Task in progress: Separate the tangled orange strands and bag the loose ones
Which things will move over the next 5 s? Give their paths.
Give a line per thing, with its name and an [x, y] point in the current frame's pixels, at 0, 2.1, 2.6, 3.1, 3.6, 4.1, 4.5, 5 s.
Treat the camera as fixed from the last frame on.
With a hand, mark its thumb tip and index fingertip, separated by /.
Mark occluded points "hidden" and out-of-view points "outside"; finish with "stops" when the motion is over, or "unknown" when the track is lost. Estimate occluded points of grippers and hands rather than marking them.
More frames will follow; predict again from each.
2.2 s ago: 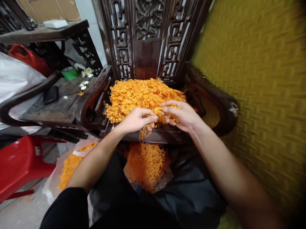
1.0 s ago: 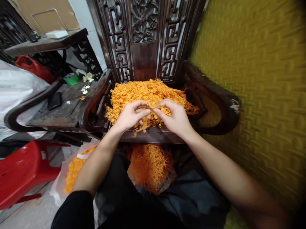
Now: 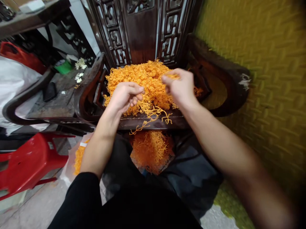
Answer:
small tangle of orange strands: [151, 112] [35, 161] hidden hidden hidden hidden hidden hidden
bunch of tangled orange strands: hidden hidden hidden hidden [163, 86] hidden [140, 70] [141, 99]
left hand: [143, 90]/[141, 92] [31, 153]/[50, 151] unknown

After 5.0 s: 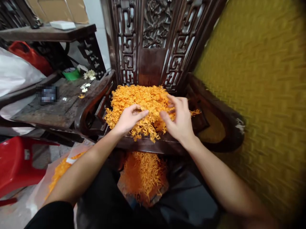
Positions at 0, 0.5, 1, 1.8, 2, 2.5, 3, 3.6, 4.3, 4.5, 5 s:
bunch of tangled orange strands: [149, 124] [151, 121] [157, 125] [158, 131] [160, 130] [150, 133] [148, 135] [150, 131] [144, 135] [151, 128] [152, 123]
left hand: [150, 113]/[145, 113] [151, 119]/[149, 111] [156, 111]/[150, 111] [164, 117]/[157, 120] [165, 117]/[161, 115] [163, 126]/[158, 118] [159, 127]/[154, 130] [156, 122]/[152, 124] [153, 123]/[150, 124] [150, 111]/[147, 114] [153, 111]/[151, 112]
right hand: [156, 114]/[161, 98] [168, 108]/[167, 107] [162, 112]/[166, 98] [162, 123]/[164, 113] [165, 120]/[165, 118] [159, 133]/[154, 118] [162, 114]/[162, 116] [174, 113]/[169, 110] unknown

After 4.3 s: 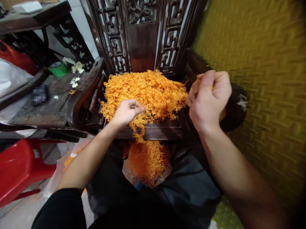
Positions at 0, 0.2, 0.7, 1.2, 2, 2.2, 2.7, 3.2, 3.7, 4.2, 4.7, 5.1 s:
bunch of tangled orange strands: [139, 123] [144, 116] [144, 111] [146, 109] [154, 105] [153, 102] [145, 100] [148, 108] [149, 122] [146, 114] [147, 119] [149, 108]
left hand: [146, 110]/[143, 111] [141, 98]/[139, 101] [144, 97]/[143, 98] [148, 102]/[145, 100] [144, 98]/[136, 96] [137, 95]/[131, 94] [125, 88]/[117, 88] [139, 99]/[143, 99] [153, 111]/[149, 120] [145, 103]/[145, 107] [141, 104]/[142, 110] [134, 109]/[144, 97]

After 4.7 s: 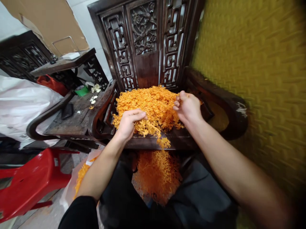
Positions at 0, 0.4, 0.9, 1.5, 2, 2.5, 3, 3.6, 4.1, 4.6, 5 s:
bunch of tangled orange strands: [154, 127] [156, 117] [157, 117] [149, 116] [151, 121] [160, 119] [157, 125] [154, 115] [155, 114] [149, 115] [150, 112]
left hand: [149, 114]/[149, 119] [143, 119]/[151, 109] [153, 119]/[155, 108] [142, 118]/[139, 110] [151, 121]/[154, 111] [160, 121]/[162, 106] [154, 126]/[160, 115] [147, 115]/[144, 101] [150, 116]/[148, 101] [141, 109]/[139, 99] [147, 112]/[139, 95]
right hand: [175, 93]/[180, 98] [160, 107]/[160, 104] [166, 98]/[169, 105] [159, 107]/[157, 105] [149, 118]/[151, 118] unknown

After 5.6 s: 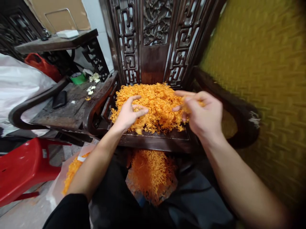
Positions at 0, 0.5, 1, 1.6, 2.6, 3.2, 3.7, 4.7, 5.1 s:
bunch of tangled orange strands: [148, 118] [150, 122] [148, 124] [145, 118] [144, 131] [154, 120] [165, 123] [146, 115] [143, 124]
left hand: [148, 110]/[141, 96] [151, 114]/[153, 106] [151, 109]/[146, 107] [124, 96]/[122, 94] [144, 105]/[141, 97] [150, 115]/[149, 112] [153, 111]/[149, 113] [140, 102]/[136, 104] [145, 107]/[141, 107]
right hand: [186, 96]/[192, 103] [151, 119]/[148, 114] [154, 115]/[157, 115] [157, 123]/[161, 124] [153, 123]/[154, 126] [154, 121]/[160, 124] [160, 111]/[157, 111] [155, 112]/[157, 116] [169, 103]/[173, 107]

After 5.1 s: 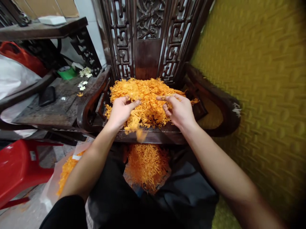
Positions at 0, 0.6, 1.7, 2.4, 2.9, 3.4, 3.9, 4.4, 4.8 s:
bunch of tangled orange strands: [140, 118] [141, 122] [141, 122] [144, 120] [121, 134] [142, 124] [146, 122] [143, 120] [142, 124]
left hand: [142, 101]/[138, 101] [139, 109]/[141, 100] [147, 106]/[144, 110] [154, 108]/[150, 110] [141, 111]/[135, 114] [150, 109]/[148, 108] [145, 104]/[143, 108] [149, 106]/[140, 111] [156, 112]/[147, 116]
right hand: [164, 97]/[168, 101] [151, 110]/[154, 115] [146, 109]/[153, 117] [151, 109]/[155, 115] [172, 96]/[171, 102] unknown

